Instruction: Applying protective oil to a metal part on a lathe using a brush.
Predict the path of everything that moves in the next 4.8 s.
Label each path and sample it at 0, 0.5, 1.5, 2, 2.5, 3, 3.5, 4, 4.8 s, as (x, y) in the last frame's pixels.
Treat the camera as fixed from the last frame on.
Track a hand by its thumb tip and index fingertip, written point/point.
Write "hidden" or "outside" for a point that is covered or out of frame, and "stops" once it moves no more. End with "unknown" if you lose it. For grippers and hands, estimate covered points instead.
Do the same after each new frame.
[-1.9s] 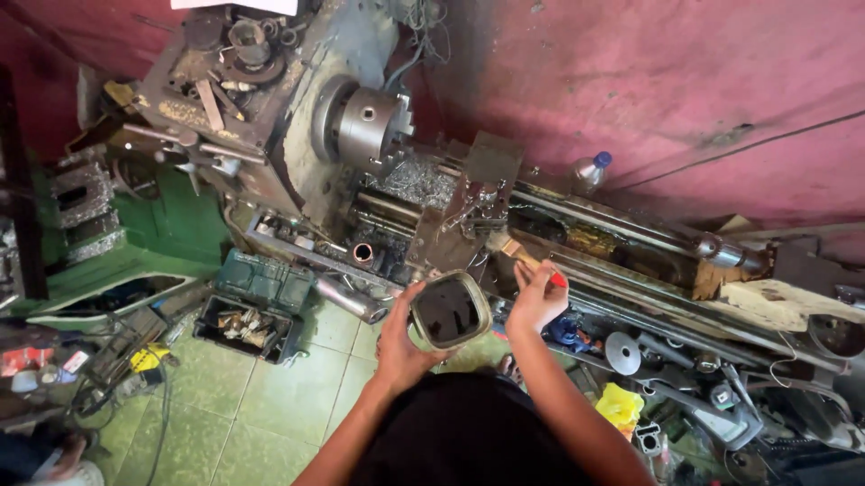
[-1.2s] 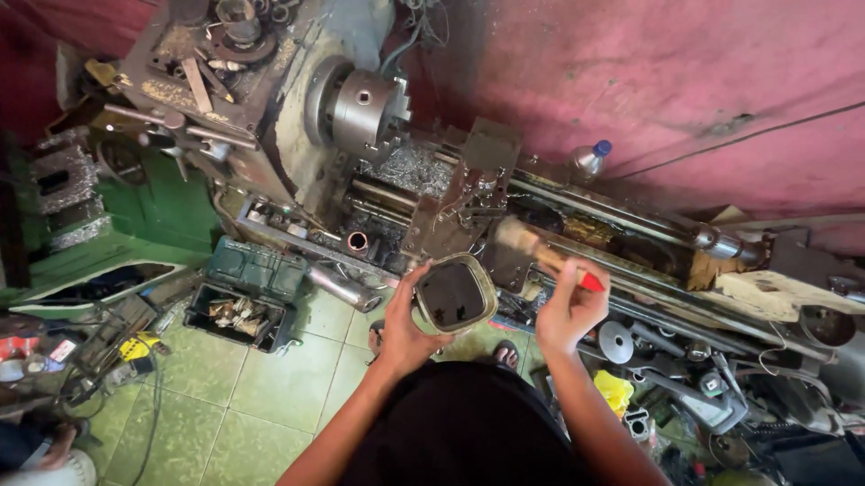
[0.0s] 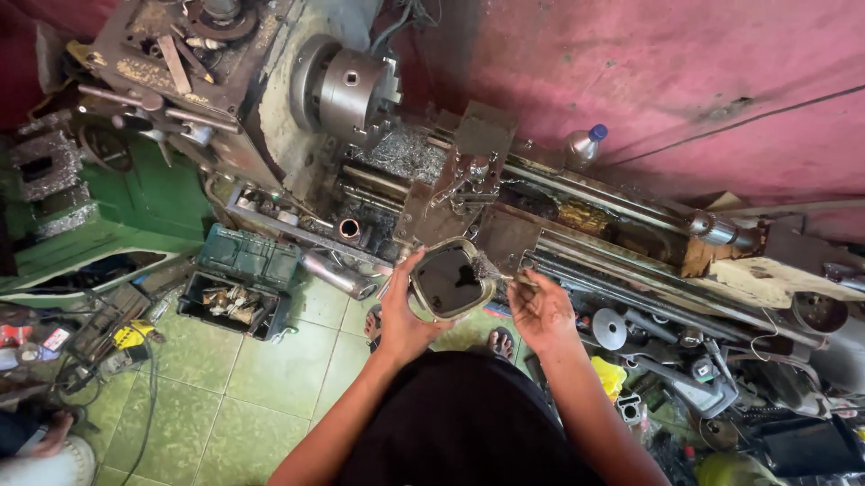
wooden paintbrush with red-tipped handle: (508, 277) (510, 278) (528, 130) (508, 124) (500, 145) (547, 198) (514, 223) (518, 224) (524, 215)
left hand: (452, 316)/(422, 245) (454, 319)/(423, 246) (459, 322)/(420, 258) (454, 324)/(419, 256) (454, 329)/(424, 254) (447, 328)/(421, 255) (448, 330)/(428, 256) (448, 330)/(423, 260) (446, 335)/(419, 263)
right hand: (530, 272)/(524, 275) (530, 275)/(523, 277) (537, 117)/(535, 114) (510, 116)/(509, 112) (502, 127)/(506, 129) (577, 192)/(578, 199) (538, 225)/(539, 229) (536, 227)/(538, 226) (549, 219)/(548, 221)

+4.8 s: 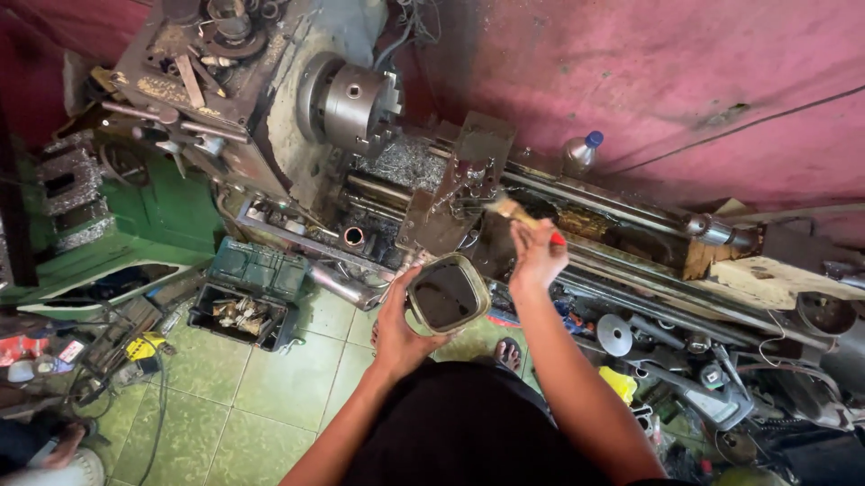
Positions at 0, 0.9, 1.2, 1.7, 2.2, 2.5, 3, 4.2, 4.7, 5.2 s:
square plastic oil container: (447, 294) (447, 295) (446, 297) (462, 301) (470, 294) (484, 291) (495, 291) (440, 254) (433, 260) (441, 261)
wooden paintbrush with red-tipped handle: (524, 220) (499, 223) (549, 230) (522, 214) (525, 215) (519, 211) (528, 218) (520, 219) (524, 217) (525, 212)
left hand: (448, 336)/(420, 265) (446, 336)/(420, 265) (445, 335)/(417, 265) (461, 340)/(436, 270) (469, 338)/(447, 264) (479, 330)/(458, 259) (492, 331)/(468, 262) (460, 287)/(401, 234) stops
right hand: (549, 223)/(548, 225) (527, 226)/(526, 224) (570, 233)/(570, 233) (545, 208)/(546, 208) (548, 208)/(545, 211) (538, 200)/(538, 201) (546, 205)/(544, 207) (539, 207)/(541, 214) (542, 212)/(542, 219) (541, 206)/(543, 212)

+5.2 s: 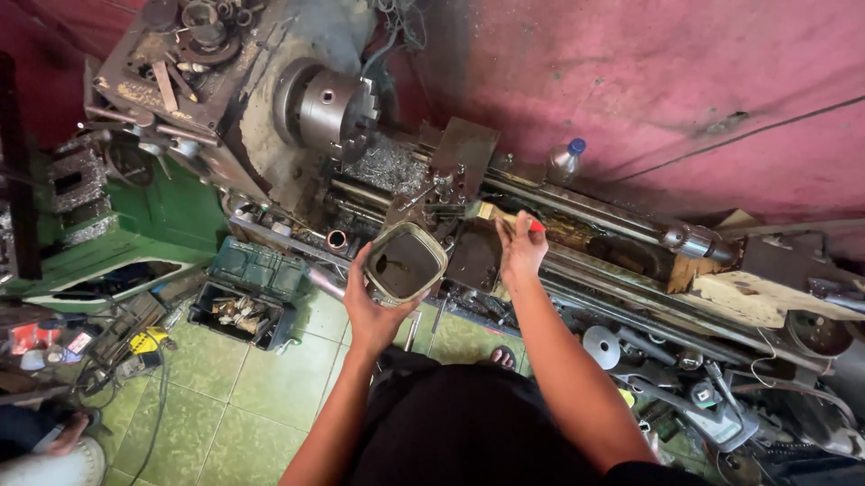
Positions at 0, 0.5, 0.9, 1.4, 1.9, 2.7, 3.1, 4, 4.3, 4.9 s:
square plastic oil container: (406, 263) (402, 264) (396, 266) (398, 261) (396, 269) (388, 270) (396, 267) (405, 262) (403, 263) (392, 267)
wooden paintbrush with red-tipped handle: (504, 216) (501, 222) (497, 224) (494, 229) (489, 241) (502, 219) (496, 223) (508, 228) (496, 232) (499, 228)
right hand: (520, 210)/(523, 216) (519, 220)/(519, 225) (517, 219)/(518, 223) (512, 228)/(514, 234) (507, 230)/(512, 235) (521, 219)/(524, 226) (515, 221)/(518, 226) (530, 229)/(530, 234) (519, 231)/(512, 235) (518, 223)/(516, 228)

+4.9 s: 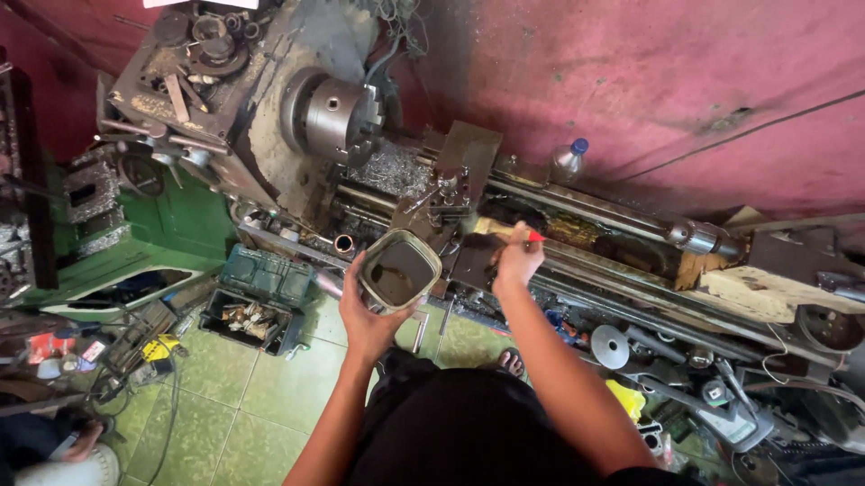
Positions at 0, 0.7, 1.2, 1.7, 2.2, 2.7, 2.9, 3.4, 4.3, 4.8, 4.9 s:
square plastic oil container: (399, 270) (404, 270) (394, 272) (419, 276) (420, 278) (412, 276) (403, 271) (394, 272) (403, 271) (424, 269) (425, 269)
wooden paintbrush with red-tipped handle: (504, 231) (484, 252) (497, 241) (476, 277) (502, 266) (501, 271) (511, 255) (506, 240) (580, 251) (633, 264) (635, 266)
left hand: (422, 305)/(364, 250) (423, 307)/(370, 252) (414, 305)/(359, 250) (423, 314)/(387, 251) (421, 315)/(388, 248) (417, 316)/(379, 252) (415, 309)/(368, 248) (410, 308)/(360, 251) (418, 308)/(367, 248) (436, 308)/(390, 245) (437, 307)/(392, 245)
right hand: (523, 225)/(522, 231) (499, 239)/(498, 243) (511, 231)/(510, 237) (488, 275)/(490, 275) (523, 259)/(521, 261) (529, 270)/(527, 276) (510, 254)/(512, 256) (514, 238)/(513, 239) (593, 246)/(592, 246) (646, 260)/(645, 260) (649, 262)/(648, 262)

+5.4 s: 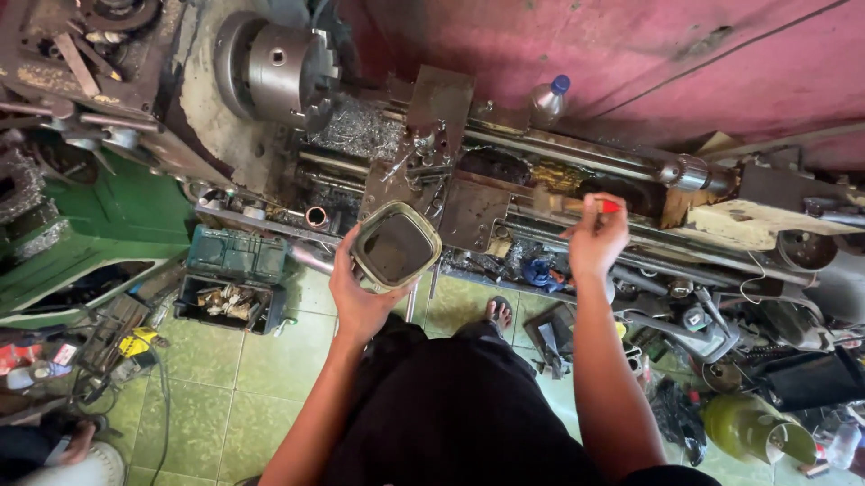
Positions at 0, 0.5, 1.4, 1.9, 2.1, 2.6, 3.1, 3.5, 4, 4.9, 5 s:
square plastic oil container: (396, 246) (380, 254) (416, 243) (432, 246) (432, 248) (412, 245) (403, 238) (399, 243) (392, 250) (410, 257) (413, 264)
wooden paintbrush with red-tipped handle: (577, 203) (616, 222) (622, 233) (600, 221) (542, 208) (639, 244) (504, 219) (554, 237) (483, 201) (519, 192) (537, 205)
left hand: (417, 283)/(357, 225) (405, 288)/(343, 234) (435, 285)/(379, 223) (448, 287)/(394, 225) (447, 288)/(391, 227) (429, 284)/(372, 225) (425, 280)/(362, 221) (422, 281)/(358, 222) (416, 287)/(352, 230) (430, 293)/(370, 238) (433, 297)/(371, 247)
right hand: (594, 200)/(593, 198) (633, 211)/(634, 214) (641, 242)/(639, 240) (619, 225)/(615, 223) (554, 202)/(553, 205) (653, 235)/(649, 240) (518, 213)/(520, 214) (568, 233)/(568, 235) (481, 194)/(484, 196) (527, 183)/(530, 187) (546, 195)/(548, 199)

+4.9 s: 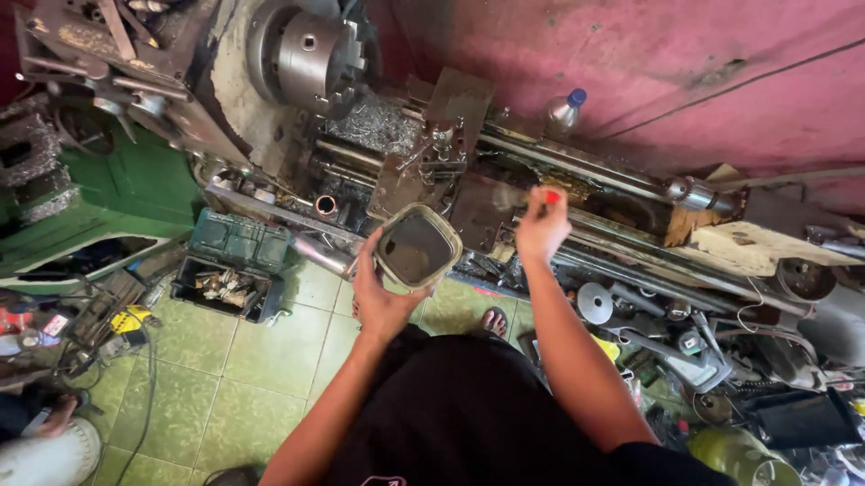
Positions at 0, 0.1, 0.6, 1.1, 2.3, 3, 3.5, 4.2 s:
square plastic oil container: (416, 248) (419, 255) (401, 255) (398, 251) (405, 239) (405, 238) (408, 239) (442, 250)
wooden paintbrush with red-tipped handle: (527, 197) (544, 211) (474, 254) (488, 246) (513, 261) (540, 244) (527, 255) (559, 258)
left hand: (433, 286)/(380, 226) (436, 290)/(380, 234) (427, 287)/(360, 246) (424, 282)/(356, 244) (433, 269)/(361, 230) (434, 270)/(364, 229) (437, 269)/(367, 228) (456, 287)/(407, 228)
right hand: (536, 189)/(538, 192) (554, 202)/(555, 206) (478, 270)/(472, 266) (483, 252)/(482, 251) (508, 290)/(497, 277) (549, 248)/(547, 245) (539, 255)/(539, 254) (575, 260)/(574, 257)

